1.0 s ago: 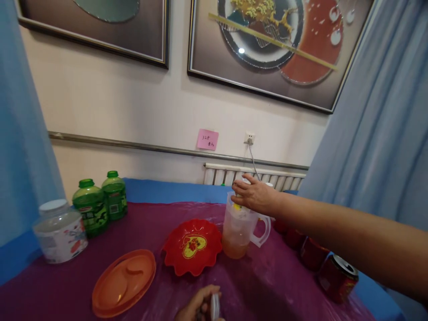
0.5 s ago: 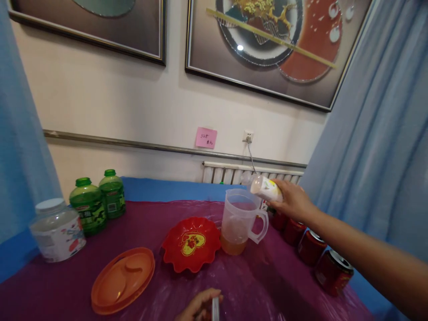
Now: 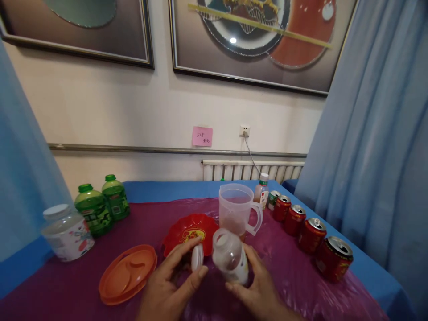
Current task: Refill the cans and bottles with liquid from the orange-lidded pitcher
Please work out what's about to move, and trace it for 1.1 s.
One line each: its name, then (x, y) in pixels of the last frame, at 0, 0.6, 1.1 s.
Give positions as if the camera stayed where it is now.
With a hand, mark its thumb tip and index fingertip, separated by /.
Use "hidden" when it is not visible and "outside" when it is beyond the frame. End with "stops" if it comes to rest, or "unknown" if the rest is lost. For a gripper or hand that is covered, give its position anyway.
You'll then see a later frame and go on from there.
clear bottle with white and yellow label: (231, 259) (222, 273) (227, 277)
wide white bottle cap: (197, 258) (204, 267) (219, 277)
left hand: (204, 266)/(202, 242) (209, 280)/(212, 251) (231, 276)/(234, 261)
right hand: (230, 282)/(234, 245) (224, 289)/(230, 253) (227, 292)/(226, 256)

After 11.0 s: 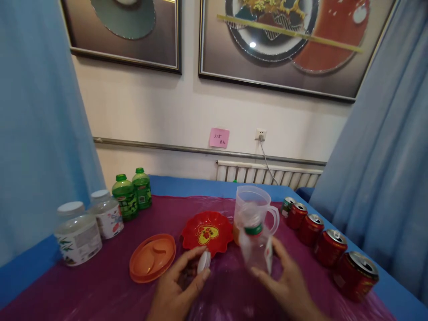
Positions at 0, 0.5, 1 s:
clear bottle with green neck band: (255, 243) (228, 256) (228, 258)
small white bottle cap: (204, 262) (211, 234) (212, 242)
left hand: (208, 269)/(206, 252) (214, 242)/(207, 226) (218, 249)/(215, 232)
right hand: (256, 263)/(263, 234) (233, 275)/(236, 244) (238, 274)/(239, 245)

